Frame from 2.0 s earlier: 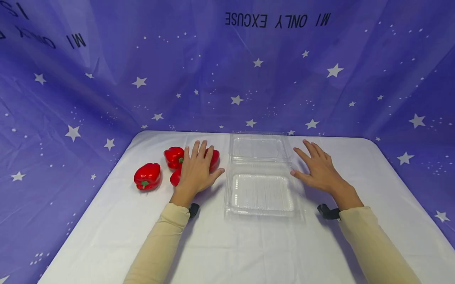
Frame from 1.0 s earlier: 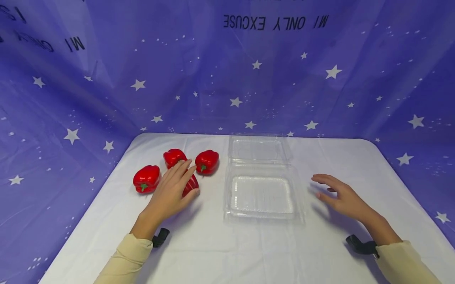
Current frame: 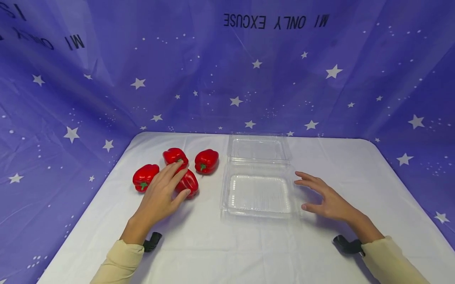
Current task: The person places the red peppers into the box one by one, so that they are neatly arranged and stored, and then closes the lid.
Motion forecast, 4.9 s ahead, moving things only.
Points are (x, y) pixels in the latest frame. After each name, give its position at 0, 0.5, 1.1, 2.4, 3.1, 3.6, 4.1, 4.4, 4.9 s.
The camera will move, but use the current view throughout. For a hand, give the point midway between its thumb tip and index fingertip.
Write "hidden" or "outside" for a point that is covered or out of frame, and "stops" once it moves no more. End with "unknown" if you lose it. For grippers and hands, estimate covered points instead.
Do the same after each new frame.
left hand: (186, 181) (175, 183) (180, 180) (187, 187) (187, 188) (189, 188) stops

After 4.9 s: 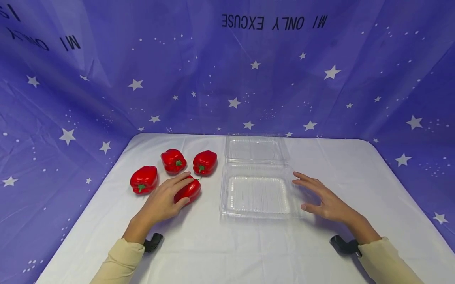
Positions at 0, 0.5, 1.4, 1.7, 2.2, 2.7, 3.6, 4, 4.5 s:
red bell pepper: (187, 191) (196, 190) (220, 181) (225, 178) (233, 182) (243, 189) (257, 192) stops
left hand: (190, 191) (198, 191) (223, 184) (228, 181) (236, 186) (246, 192) (261, 194) stops

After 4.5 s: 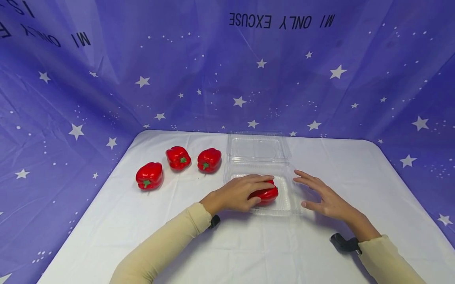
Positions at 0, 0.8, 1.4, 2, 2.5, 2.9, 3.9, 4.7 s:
red bell pepper: (263, 191) (268, 186) (271, 183) (273, 180) stops
left hand: (267, 194) (270, 191) (270, 188) (271, 186) (272, 183) (271, 183) (271, 182) (265, 179)

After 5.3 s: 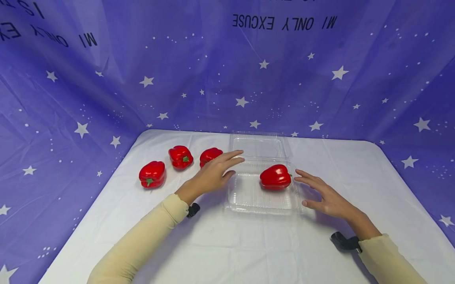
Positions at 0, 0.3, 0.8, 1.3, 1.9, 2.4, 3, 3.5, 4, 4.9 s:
red bell pepper: (211, 158) (211, 158) (211, 158) (212, 160) (211, 160) (210, 167) (208, 169) (207, 172) stops
left hand: (238, 168) (216, 160) (210, 158) (210, 159) (210, 161) (212, 166) (208, 168) (205, 169) (208, 169) (208, 173)

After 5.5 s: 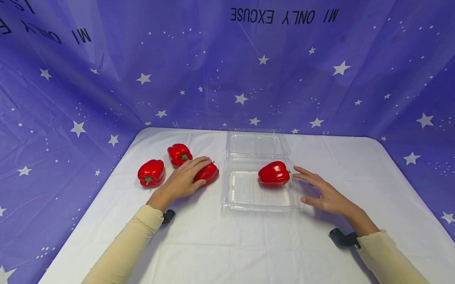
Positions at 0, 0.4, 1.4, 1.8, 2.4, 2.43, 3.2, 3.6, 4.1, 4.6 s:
red bell pepper: (205, 173) (205, 173) (205, 173) (206, 173) (204, 172) (204, 172) (210, 168) (228, 177) (243, 182) (259, 184)
left hand: (206, 172) (206, 172) (207, 172) (207, 173) (204, 171) (204, 170) (211, 170) (227, 179) (243, 186) (260, 187)

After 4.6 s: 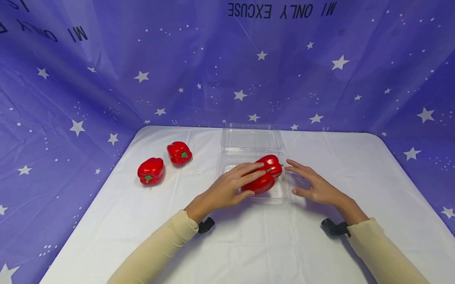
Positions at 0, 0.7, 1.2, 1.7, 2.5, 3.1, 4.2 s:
red bell pepper: (258, 181) (268, 186) stops
left hand: (259, 184) (269, 190) (266, 188) (267, 189) (265, 188) (256, 183) (151, 173)

